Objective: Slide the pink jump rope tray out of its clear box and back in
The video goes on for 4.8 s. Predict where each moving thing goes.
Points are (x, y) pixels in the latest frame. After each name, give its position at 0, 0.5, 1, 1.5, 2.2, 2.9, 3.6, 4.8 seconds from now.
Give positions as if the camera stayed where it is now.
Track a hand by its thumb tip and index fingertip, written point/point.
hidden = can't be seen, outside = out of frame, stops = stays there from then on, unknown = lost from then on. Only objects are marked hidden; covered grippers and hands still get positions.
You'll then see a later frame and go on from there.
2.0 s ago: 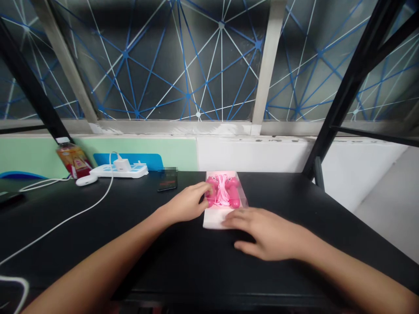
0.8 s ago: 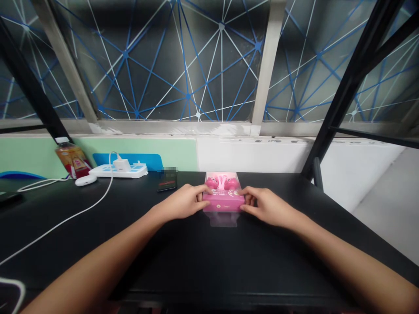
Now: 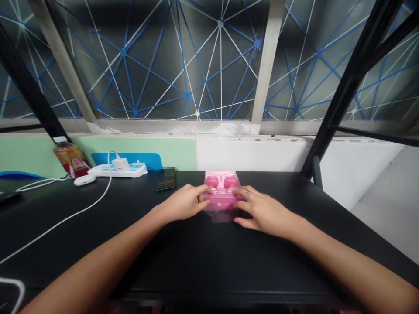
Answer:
clear plastic box: (222, 188) (222, 189) (222, 189) (223, 189) (222, 178) stops
pink cardboard tray: (222, 194) (222, 194) (222, 195) (224, 205) (225, 243) (229, 237) stops
pink jump rope: (222, 183) (222, 184) (222, 185) (222, 192) (225, 217) (230, 224) (225, 221) (225, 218)
left hand: (210, 201)/(213, 196) (211, 202)/(211, 196) (203, 206)/(214, 192) (210, 200)/(215, 193) (213, 186)/(211, 183) (218, 212)/(215, 207) (214, 210)/(209, 202) (204, 190)/(210, 187)
right hand: (238, 216)/(234, 208) (240, 202)/(233, 199) (241, 203)/(233, 199) (239, 225)/(230, 197) (252, 310)/outside (237, 215)/(236, 205) (235, 209)/(236, 202) (231, 240)/(215, 224)

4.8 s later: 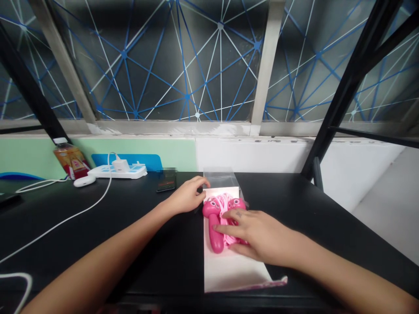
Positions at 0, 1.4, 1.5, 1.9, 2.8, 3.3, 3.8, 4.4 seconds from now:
clear plastic box: (220, 179) (223, 191) (224, 190) (223, 191) (228, 192) (226, 193) stops
pink cardboard tray: (229, 239) (224, 202) (225, 203) (224, 197) (228, 197) (226, 198) stops
pink jump rope: (226, 222) (222, 193) (223, 192) (223, 187) (228, 187) (226, 188) stops
left hand: (204, 193)/(210, 190) (209, 198)/(214, 201) (212, 202)/(214, 201) (210, 207)/(215, 197) (215, 204)/(220, 198) (213, 205)/(221, 197) stops
right hand: (232, 245)/(215, 229) (243, 219)/(241, 210) (242, 218)/(241, 199) (241, 209)/(237, 197) (244, 206)/(241, 197) (240, 224)/(236, 211) (240, 220)/(237, 212) (239, 224)/(235, 212)

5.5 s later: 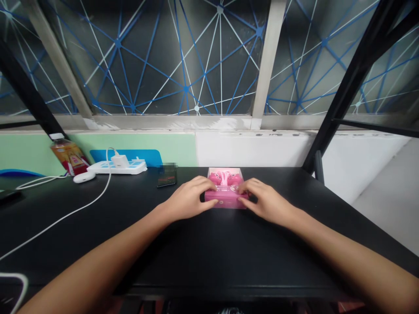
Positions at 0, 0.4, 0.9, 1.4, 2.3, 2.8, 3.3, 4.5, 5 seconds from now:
clear plastic box: (225, 185) (225, 185) (224, 184) (226, 186) (229, 182) (229, 170) (224, 171) (220, 170) (222, 168)
pink cardboard tray: (225, 191) (225, 191) (225, 190) (226, 193) (228, 203) (233, 232) (228, 230) stops
pink jump rope: (225, 180) (223, 179) (223, 179) (225, 181) (228, 184) (234, 205) (229, 217) (226, 215) (228, 213)
left hand: (216, 199)/(218, 192) (210, 201)/(219, 189) (207, 198)/(219, 189) (211, 199)/(222, 192) (217, 193)/(219, 184) (219, 178)/(214, 172) (212, 183)/(210, 180) (214, 205)/(213, 195) (214, 188)/(218, 179)
right hand: (242, 199)/(239, 195) (242, 199)/(236, 193) (246, 199)/(236, 192) (245, 198)/(239, 194) (243, 234)/(234, 237) (272, 292)/(251, 294) (245, 206)/(252, 217) (238, 203)/(234, 194) (231, 240)/(215, 224)

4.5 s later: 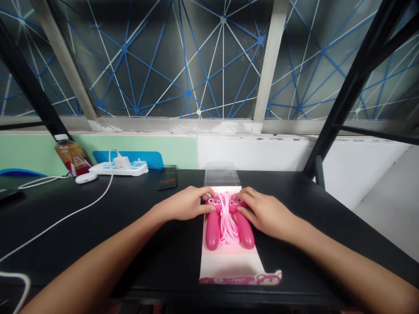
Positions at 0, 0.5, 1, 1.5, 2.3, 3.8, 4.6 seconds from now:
clear plastic box: (222, 175) (224, 174) (221, 175) (231, 185) (231, 188) (229, 189) (228, 190)
pink cardboard tray: (228, 234) (232, 233) (230, 233) (232, 214) (230, 207) (229, 195) (227, 196)
pink jump rope: (228, 220) (230, 217) (227, 217) (231, 201) (231, 191) (228, 184) (227, 185)
left hand: (216, 209)/(215, 200) (217, 193)/(220, 185) (208, 188)/(211, 183) (214, 199)/(225, 194) (213, 198)/(221, 198) (215, 205)/(221, 196) (219, 203)/(221, 198)
right hand: (239, 208)/(235, 199) (232, 243)/(217, 228) (232, 242)/(217, 229) (234, 224)/(224, 213) (245, 239)/(232, 227) (248, 206)/(244, 200) (247, 205)/(240, 200)

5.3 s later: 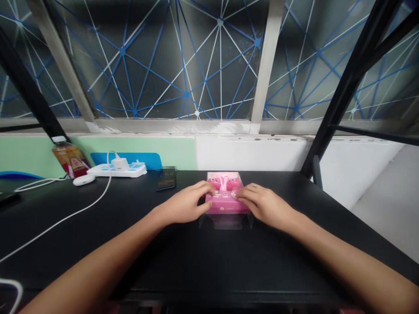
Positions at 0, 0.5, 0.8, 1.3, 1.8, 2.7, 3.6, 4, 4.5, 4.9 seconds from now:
clear plastic box: (225, 189) (224, 188) (222, 179) (224, 175) (220, 175) (218, 174) (217, 177) (215, 176) (218, 180) (225, 184)
pink cardboard tray: (226, 196) (222, 203) (223, 222) (228, 232) (228, 232) (221, 234) (220, 233) (219, 235) (220, 218) (225, 208)
pink jump rope: (224, 184) (222, 191) (224, 200) (228, 219) (223, 219) (219, 208) (220, 207) (219, 209) (220, 197) (227, 190)
left hand: (211, 202)/(217, 198) (211, 200)/(216, 194) (214, 189)/(213, 185) (211, 188)/(213, 178) (210, 209)/(207, 202) (205, 186)/(208, 181) (205, 184)/(208, 175) (198, 185)/(206, 178) (200, 191)/(213, 185) (207, 194)/(220, 191)
right hand: (242, 201)/(235, 201) (235, 234)/(228, 226) (247, 268)/(239, 279) (250, 250)/(241, 246) (242, 245)/(234, 227) (234, 310)/(219, 268) (235, 311)/(223, 279) outside/(220, 284) (228, 265)/(217, 239) (234, 242)/(224, 224)

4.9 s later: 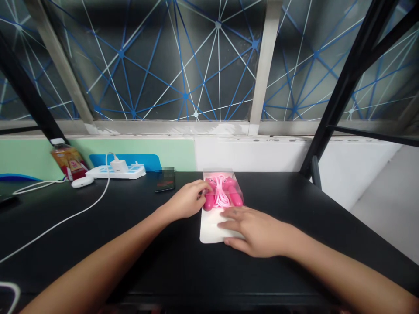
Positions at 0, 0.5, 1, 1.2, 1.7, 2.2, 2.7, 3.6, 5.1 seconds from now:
pink cardboard tray: (221, 209) (222, 209) (224, 209) (221, 205) (221, 207) (223, 204) (224, 204) (222, 197) (218, 196)
left hand: (203, 196)/(215, 193) (204, 196)/(216, 186) (207, 198)/(218, 191) (208, 201)/(216, 190) (206, 199)/(215, 191) (209, 212)/(217, 192) (209, 228)/(218, 192) (211, 219)/(218, 193) (206, 205)/(213, 194)
right hand: (228, 245)/(219, 226) (229, 246)/(220, 230) (230, 256)/(220, 228) (235, 249)/(223, 235) (236, 243)/(224, 236) (237, 216)/(232, 194) (237, 211)/(233, 195) (238, 204)/(233, 193) (234, 226)/(230, 212)

